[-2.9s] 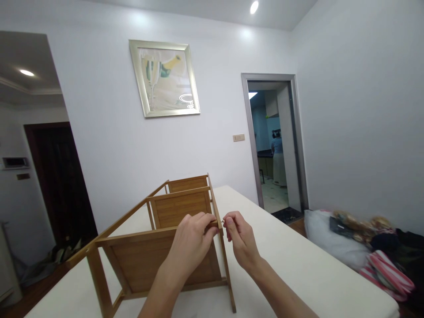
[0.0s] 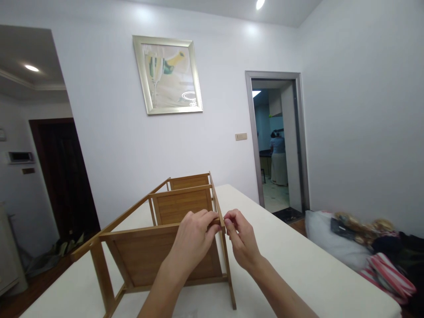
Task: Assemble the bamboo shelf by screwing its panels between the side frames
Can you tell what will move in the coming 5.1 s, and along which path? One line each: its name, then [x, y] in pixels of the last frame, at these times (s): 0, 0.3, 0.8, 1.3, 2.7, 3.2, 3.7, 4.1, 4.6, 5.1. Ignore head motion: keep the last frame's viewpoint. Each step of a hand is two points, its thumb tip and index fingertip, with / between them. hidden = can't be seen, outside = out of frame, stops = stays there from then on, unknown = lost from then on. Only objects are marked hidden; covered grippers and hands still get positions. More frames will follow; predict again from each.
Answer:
bamboo shelf: [168, 232] [168, 232] [169, 233] [169, 233] [168, 233] [168, 233] [170, 232] [173, 231] [179, 229] [185, 228]
left hand: [216, 223]/[221, 224] [216, 223]/[221, 225] [216, 223]/[222, 224] [216, 223]/[221, 224] [216, 223]/[221, 224] [216, 222]/[220, 224] [219, 223]/[221, 221] [195, 240]/[199, 228] [96, 289]/[86, 301] [138, 281]/[140, 276]
right hand: [227, 218]/[225, 221] [227, 216]/[225, 224] [229, 216]/[226, 220] [227, 217]/[224, 222] [228, 218]/[224, 223] [227, 216]/[224, 224] [233, 241]/[229, 228] [220, 270]/[220, 262] [214, 272]/[220, 268] [223, 262]/[229, 261]

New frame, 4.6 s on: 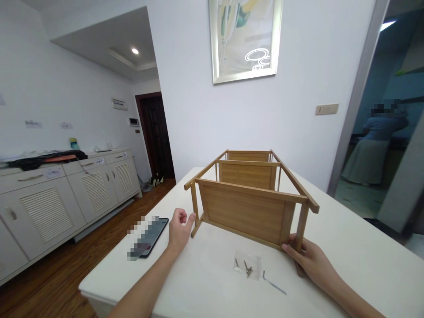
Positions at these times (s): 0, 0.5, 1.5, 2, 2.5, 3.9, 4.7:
bamboo shelf: [246, 196] [252, 197] [264, 204] [265, 205] [264, 206] [268, 208] [270, 207]
small metal screw: hidden hidden hidden hidden hidden [245, 265] [209, 191]
left hand: [194, 213]/[189, 217] [214, 220]/[213, 217] [227, 236]/[225, 236] [229, 236]/[226, 241] [225, 235]/[221, 233] [244, 264]/[249, 267] [207, 187]/[207, 187]
right hand: [283, 243]/[286, 242] [293, 239]/[298, 241] [322, 239]/[324, 245] [328, 236]/[321, 235] [326, 237]/[324, 227] [326, 235]/[324, 230] [233, 189]/[230, 187]

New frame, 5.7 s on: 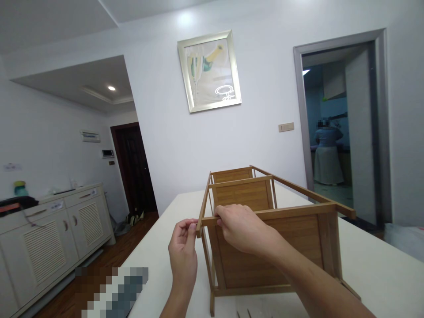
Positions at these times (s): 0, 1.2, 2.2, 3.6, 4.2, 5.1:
right hand: [221, 220]/[223, 224] [225, 220]/[226, 226] [228, 278]/[214, 274] [237, 293]/[215, 269] [231, 289]/[215, 270] [230, 289]/[216, 271]

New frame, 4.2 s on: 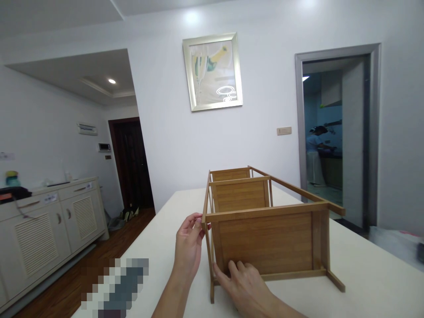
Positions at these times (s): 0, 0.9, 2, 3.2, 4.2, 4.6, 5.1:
left hand: [201, 218]/[201, 215] [200, 217]/[200, 215] [198, 216]/[199, 210] [201, 216]/[203, 214] [202, 217]/[203, 215] [201, 216]/[201, 214] [217, 260]/[214, 243]
right hand: [229, 279]/[215, 261] [228, 279]/[215, 262] [224, 290]/[210, 274] [226, 284]/[209, 271] [231, 284]/[209, 272] [231, 280]/[214, 265] [236, 273]/[232, 275]

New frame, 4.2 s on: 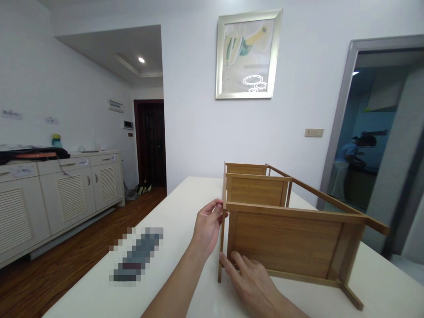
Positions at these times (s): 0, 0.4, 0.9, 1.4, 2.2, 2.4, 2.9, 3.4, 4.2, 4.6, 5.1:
bamboo shelf: [282, 224] [280, 224] [277, 224] [273, 219] [270, 218] stops
small metal screw: hidden hidden hidden hidden [252, 291] [251, 290] [244, 269] [233, 255] [215, 247] [217, 256] [219, 257]
left hand: [223, 204]/[223, 202] [222, 203]/[221, 201] [230, 246]/[228, 231] [235, 253]/[234, 252] [232, 248]/[228, 248] [231, 247]/[229, 247] [230, 245]/[225, 237] [230, 258]/[229, 262] [212, 247]/[211, 253] [214, 254]/[215, 259] [217, 256]/[220, 261]
right hand: [240, 271]/[220, 255] [240, 268]/[226, 250] [246, 263]/[241, 264] [246, 256]/[244, 256] [260, 283]/[249, 282] [261, 290]/[247, 290] [250, 270]/[244, 272] [242, 255]/[238, 254] [242, 259]/[239, 259] [248, 268]/[244, 263] [247, 265]/[243, 263]

